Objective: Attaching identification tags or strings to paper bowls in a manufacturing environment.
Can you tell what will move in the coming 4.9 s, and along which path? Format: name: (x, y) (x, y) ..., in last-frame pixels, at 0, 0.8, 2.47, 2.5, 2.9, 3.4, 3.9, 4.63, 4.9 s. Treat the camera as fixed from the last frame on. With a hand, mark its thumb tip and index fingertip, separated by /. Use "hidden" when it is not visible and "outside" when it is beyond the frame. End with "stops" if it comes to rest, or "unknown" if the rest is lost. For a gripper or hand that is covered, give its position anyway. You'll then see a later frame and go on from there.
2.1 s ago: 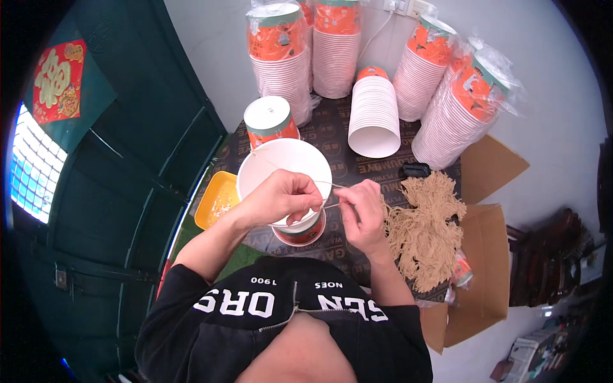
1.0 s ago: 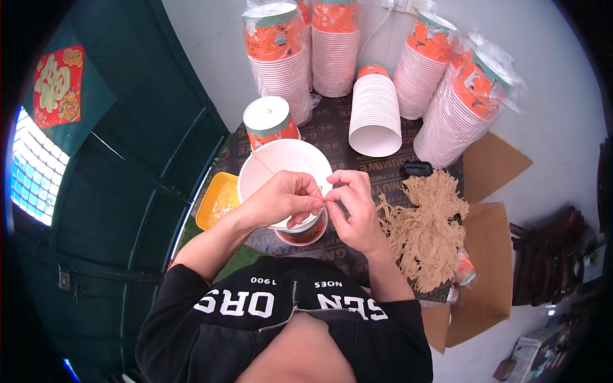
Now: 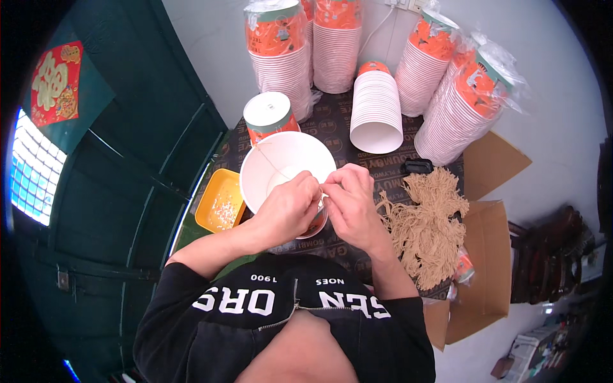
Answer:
orange Halloween paper bucket: (285, 170) (285, 170) (279, 168) (279, 168) (279, 165) (280, 158) (279, 159) (287, 170) (289, 169)
tan twine string: (280, 171) (279, 173) (270, 172) (270, 172) (268, 168) (307, 192) (267, 162) (298, 173) (298, 173)
left hand: (316, 204)/(313, 198) (316, 209)/(313, 202) (311, 201)/(304, 197) (311, 200)/(304, 197) (307, 191)/(300, 192) (303, 185)/(298, 186) (311, 188)/(307, 187) (306, 208)/(305, 204) (312, 206)/(308, 202)
right hand: (329, 202)/(323, 191) (327, 198)/(319, 190) (323, 200)/(320, 192) (322, 200)/(320, 193) (329, 201)/(330, 197) (327, 207)/(328, 204) (319, 200)/(319, 196) (322, 196)/(328, 193) (324, 199)/(326, 194)

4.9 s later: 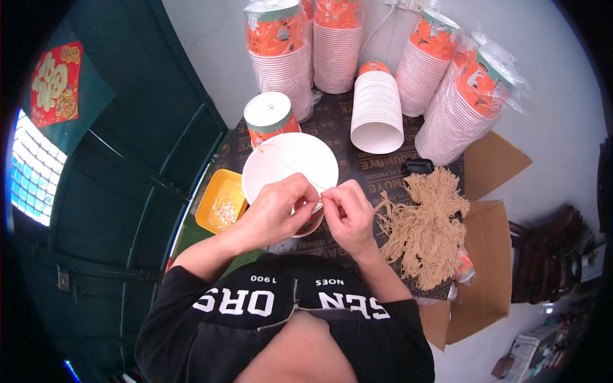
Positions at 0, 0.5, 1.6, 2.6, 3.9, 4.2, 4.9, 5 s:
orange Halloween paper bucket: (289, 169) (289, 168) (288, 168) (290, 172) (181, 123) (191, 103) (265, 113) (267, 116)
tan twine string: (299, 173) (320, 190) (325, 193) (333, 178) hidden hidden hidden hidden
left hand: (312, 206)/(309, 202) (311, 199)/(311, 196) (318, 208)/(319, 197) (300, 207)/(298, 209) (199, 101)/(200, 96) (228, 91)/(226, 89) (308, 124)/(301, 114) (307, 132)/(301, 124)
right hand: (324, 199)/(327, 195) (323, 203)/(324, 199) (328, 199)/(327, 203) (352, 185)/(345, 199) (367, 192)/(359, 192) (372, 195)/(365, 195) stops

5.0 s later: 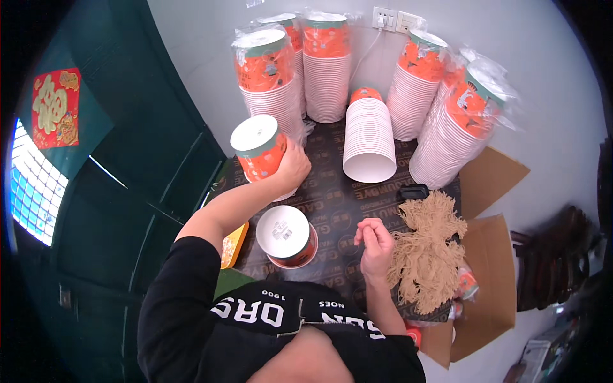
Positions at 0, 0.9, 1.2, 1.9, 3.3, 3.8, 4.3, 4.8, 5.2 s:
orange Halloween paper bucket: (262, 149) (248, 160) stops
orange Halloween paper bucket: (370, 167) (365, 166) (364, 167) (363, 176) (337, 190) (313, 185) (303, 213) (301, 192) (289, 187)
left hand: (301, 165)/(295, 156) (280, 186)/(282, 185) (262, 210)/(263, 209) (292, 256)/(281, 214) (281, 221)/(280, 206) (255, 205)/(253, 186) (267, 197)/(265, 152) (296, 239)/(271, 158) (295, 230)/(279, 161)
right hand: (365, 226)/(359, 227) (381, 161)/(382, 152) (376, 154)/(376, 151) (373, 167)/(374, 163) (382, 179)/(375, 162) (366, 183)/(351, 182) (353, 196)/(346, 203) (351, 184)/(340, 185) (347, 203)/(332, 200)

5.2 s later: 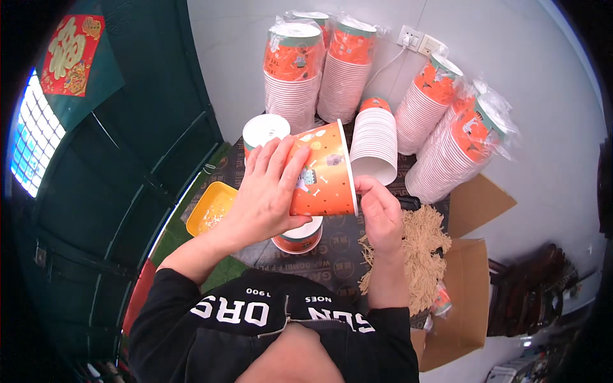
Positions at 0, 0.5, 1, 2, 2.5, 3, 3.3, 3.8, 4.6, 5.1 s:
orange Halloween paper bucket: (311, 172) (317, 163) (309, 166) (320, 169) (327, 172) (315, 173) (300, 192) (305, 203) stops
left hand: (302, 216)/(306, 146) (296, 197)/(253, 124) (280, 191)/(276, 146) (318, 208)/(317, 198) (312, 208)/(309, 203) (230, 188)/(226, 187) (206, 204)/(203, 206) (231, 203)/(235, 180) (261, 243)/(270, 227) (269, 245)/(278, 223)
right hand: (362, 195)/(347, 191) (358, 200)/(355, 195) (346, 216)/(350, 195) (326, 215)/(333, 207) (320, 216)/(324, 210) (321, 217)/(318, 211) (305, 233)/(306, 229) (365, 215)/(365, 204) (385, 230)/(383, 227) (393, 221)/(394, 218)

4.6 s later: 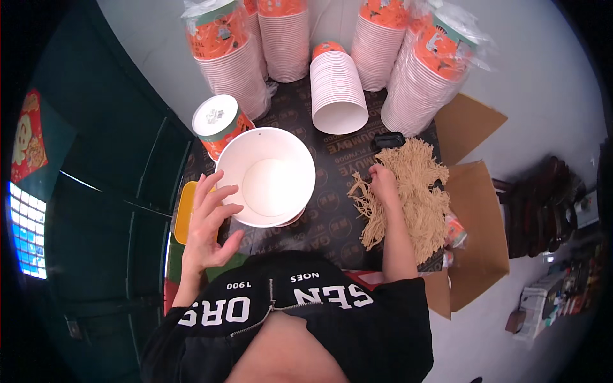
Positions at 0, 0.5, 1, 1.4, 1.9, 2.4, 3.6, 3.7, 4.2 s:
tan twine string: hidden hidden hidden hidden hidden hidden (335, 229) (336, 230) (309, 227)
left hand: (237, 233)/(239, 213) (244, 233)/(243, 208) (251, 224)/(245, 206) (255, 229)/(252, 211) (239, 234)/(241, 213) (239, 224)/(243, 209) (276, 218)/(270, 208) (268, 221)/(268, 212) (257, 185)/(250, 185)
right hand: (374, 173)/(370, 172) (380, 162)/(380, 159) (379, 159)/(382, 154) (386, 152)/(387, 156) (398, 111)/(398, 115) (413, 154)/(418, 139) (331, 189)/(333, 191) (336, 188)/(337, 191) (298, 192)/(306, 198)

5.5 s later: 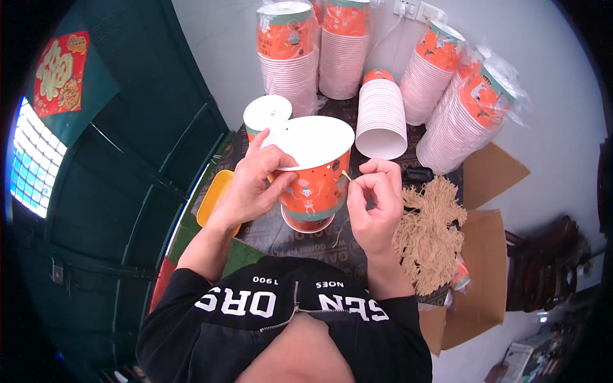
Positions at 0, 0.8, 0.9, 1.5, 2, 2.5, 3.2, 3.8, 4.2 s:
right hand: (352, 184)/(357, 187) (340, 190)/(349, 193) (340, 190)/(349, 193) (336, 188)/(344, 191) (335, 183)/(344, 183) (334, 193)/(343, 185) (333, 204)/(339, 196) (341, 197)/(348, 183) (344, 195)/(345, 193)

